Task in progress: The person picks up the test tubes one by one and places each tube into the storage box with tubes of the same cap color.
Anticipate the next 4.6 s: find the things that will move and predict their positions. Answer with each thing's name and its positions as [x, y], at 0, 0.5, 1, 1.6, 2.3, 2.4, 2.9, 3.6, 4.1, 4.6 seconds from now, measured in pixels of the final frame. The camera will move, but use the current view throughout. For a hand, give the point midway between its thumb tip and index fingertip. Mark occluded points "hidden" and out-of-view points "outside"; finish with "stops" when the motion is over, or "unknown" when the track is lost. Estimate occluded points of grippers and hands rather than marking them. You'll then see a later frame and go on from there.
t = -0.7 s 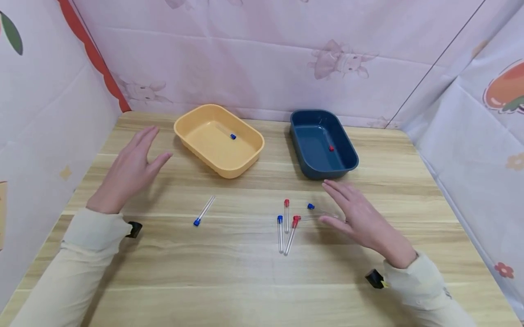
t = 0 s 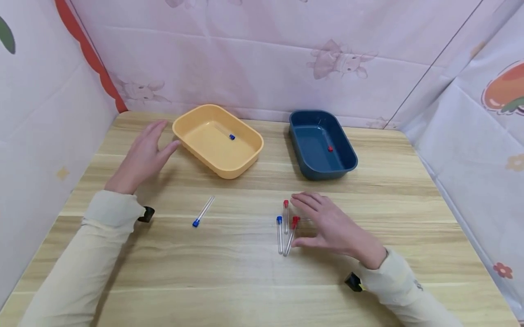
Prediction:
yellow plastic storage box: [218, 140] [218, 140] [218, 140] [217, 140] [215, 142] [215, 142] [214, 143] [212, 146] [210, 150] [209, 156]
blue-capped test tube: [280, 234] [280, 234] [280, 234] [279, 235] [277, 235] [277, 235] [276, 235] [277, 226] [279, 219] [282, 209]
left hand: [170, 131] [173, 126] [179, 124] [178, 124] [177, 128] [176, 128] [173, 131] [168, 137] [170, 143] [170, 153]
right hand: [287, 221] [279, 227] [276, 229] [272, 233] [270, 233] [270, 233] [269, 234] [271, 226] [273, 219] [277, 210]

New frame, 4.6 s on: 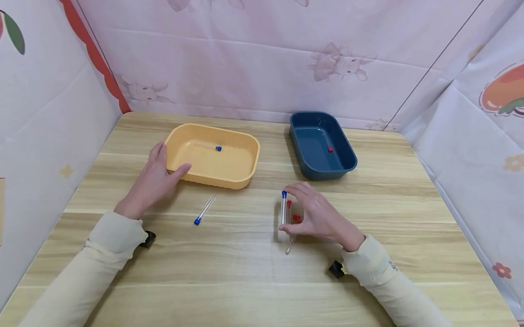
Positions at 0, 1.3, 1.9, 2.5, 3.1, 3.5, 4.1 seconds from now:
blue-capped test tube: [283, 208] [275, 180] [256, 164] [237, 156] [218, 157] [213, 160] [207, 162]
left hand: [173, 152] [177, 162] stops
right hand: [278, 208] [270, 180] [251, 164] [232, 157] [215, 159] [209, 160] [202, 162]

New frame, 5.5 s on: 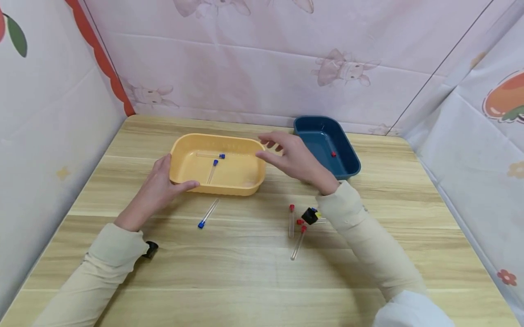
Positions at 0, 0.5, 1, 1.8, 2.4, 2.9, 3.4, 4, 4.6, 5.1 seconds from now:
blue-capped test tube: [325, 216] [325, 216] [325, 216] [325, 216] [327, 213] [331, 210] stops
right hand: [254, 148] [284, 160] [313, 184] [317, 206] [315, 209] [320, 206] [325, 205] [326, 203] [328, 211] [328, 214]

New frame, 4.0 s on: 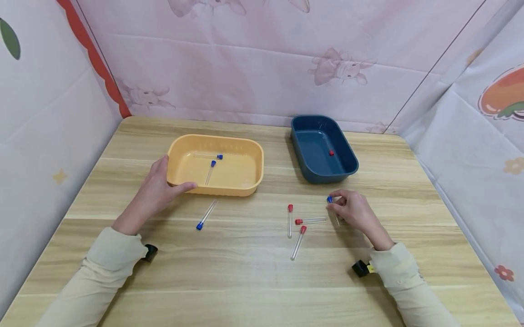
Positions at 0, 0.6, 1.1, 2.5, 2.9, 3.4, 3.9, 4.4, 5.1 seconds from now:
blue-capped test tube: [334, 211] [333, 212] [332, 212] [336, 213] [327, 209] [307, 192] [287, 167] [267, 149] [243, 145]
right hand: [325, 202] [326, 210] [326, 213] [330, 214] [322, 210] [301, 194] [282, 168] [262, 152] [238, 148]

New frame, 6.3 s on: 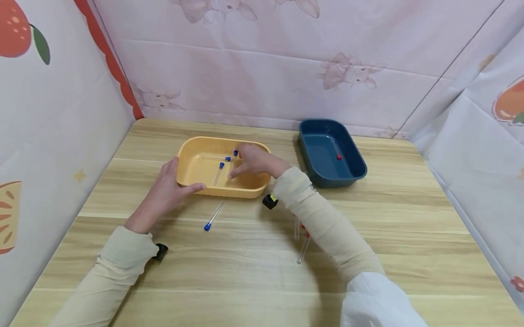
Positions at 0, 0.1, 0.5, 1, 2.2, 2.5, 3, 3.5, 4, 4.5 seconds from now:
right hand: [229, 167] [228, 167] [228, 167] [229, 165] [237, 160] [240, 164] [240, 172] [229, 194] [218, 216] [212, 224]

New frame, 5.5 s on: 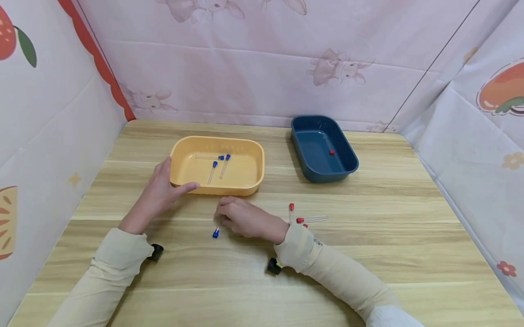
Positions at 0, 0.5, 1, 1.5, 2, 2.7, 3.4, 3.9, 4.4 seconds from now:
blue-capped test tube: [219, 223] [217, 228] [215, 227] [210, 231] [215, 231] [214, 231] [216, 233] [224, 216] [238, 188]
right hand: [215, 221] [211, 228] [207, 227] [208, 229] [209, 231] [210, 232] [211, 233] [221, 218] [234, 189]

